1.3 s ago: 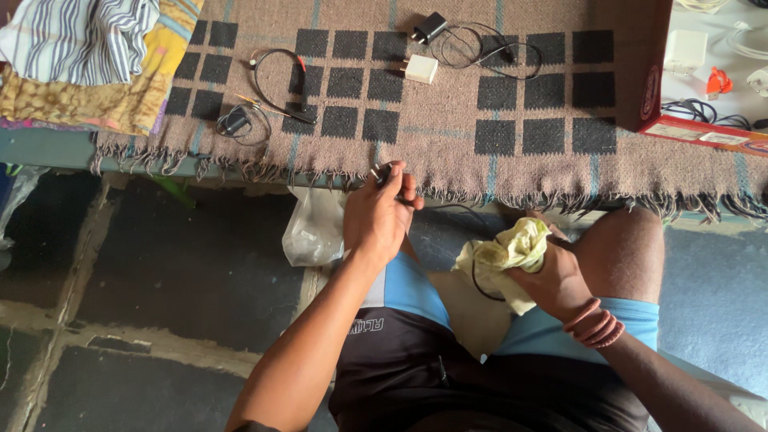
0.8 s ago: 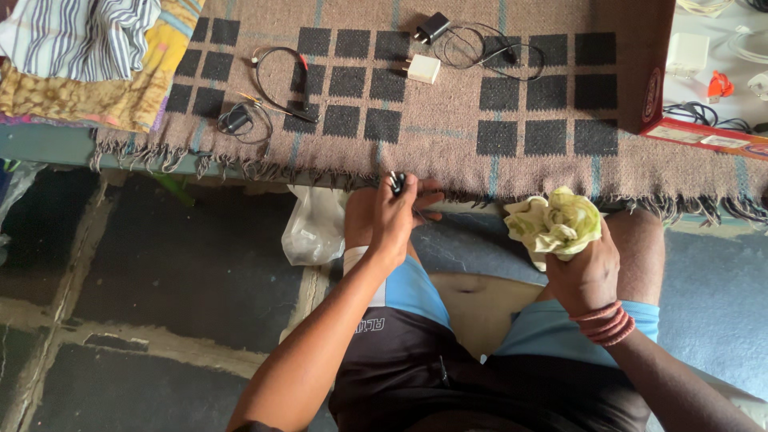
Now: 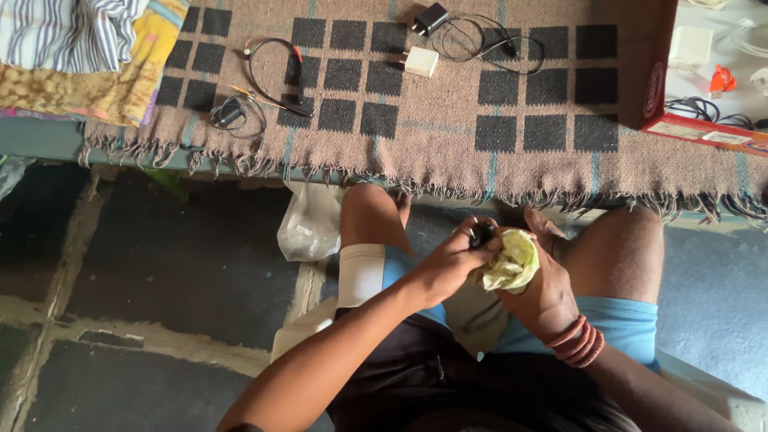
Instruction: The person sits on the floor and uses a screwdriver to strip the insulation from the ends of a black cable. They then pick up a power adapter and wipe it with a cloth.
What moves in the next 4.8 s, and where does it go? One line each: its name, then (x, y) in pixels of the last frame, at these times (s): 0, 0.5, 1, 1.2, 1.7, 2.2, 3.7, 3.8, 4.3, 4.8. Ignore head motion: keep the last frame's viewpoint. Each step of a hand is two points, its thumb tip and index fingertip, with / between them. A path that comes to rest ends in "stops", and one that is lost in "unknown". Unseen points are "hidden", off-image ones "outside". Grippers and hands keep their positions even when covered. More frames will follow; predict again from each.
black cable: (481, 234) (440, 213) (444, 210) (458, 202) (476, 212) (477, 214) (456, 192) (458, 189) (448, 186) (451, 190)
pale yellow-green cloth: (510, 260) (495, 261) (507, 255) (514, 244) (529, 239) (521, 241) stops
left hand: (493, 242)/(496, 229) (399, 166)/(390, 162) (389, 168)/(372, 155) (391, 173)/(362, 156) (458, 231)/(454, 200) (464, 211)/(462, 218) (470, 219)/(473, 210) (467, 215)/(471, 201) (451, 202)/(466, 187) (451, 206)/(459, 193)
right hand: (491, 278)/(501, 238) (493, 281)/(506, 262) (504, 272)/(518, 246) (514, 257)/(527, 232) (535, 251)/(540, 226) (519, 255)/(527, 232) stops

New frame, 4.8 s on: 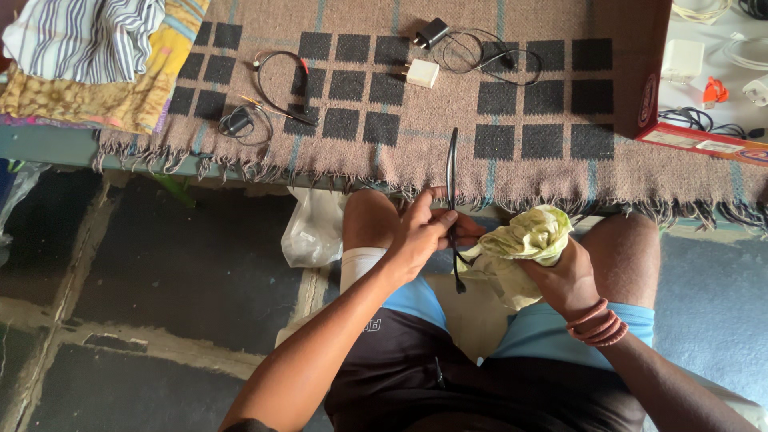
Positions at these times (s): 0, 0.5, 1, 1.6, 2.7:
black cable: (451, 196) (471, 202) (497, 223) (501, 229) (500, 222)
left hand: (451, 211)/(460, 198) (467, 223)/(474, 219) (479, 256)/(483, 245) (480, 256)/(485, 250) (478, 251)/(478, 243)
right hand: (516, 257)/(527, 236) (516, 256)/(526, 233) (513, 263)/(519, 238) (512, 265)/(516, 241) (533, 254)/(530, 237)

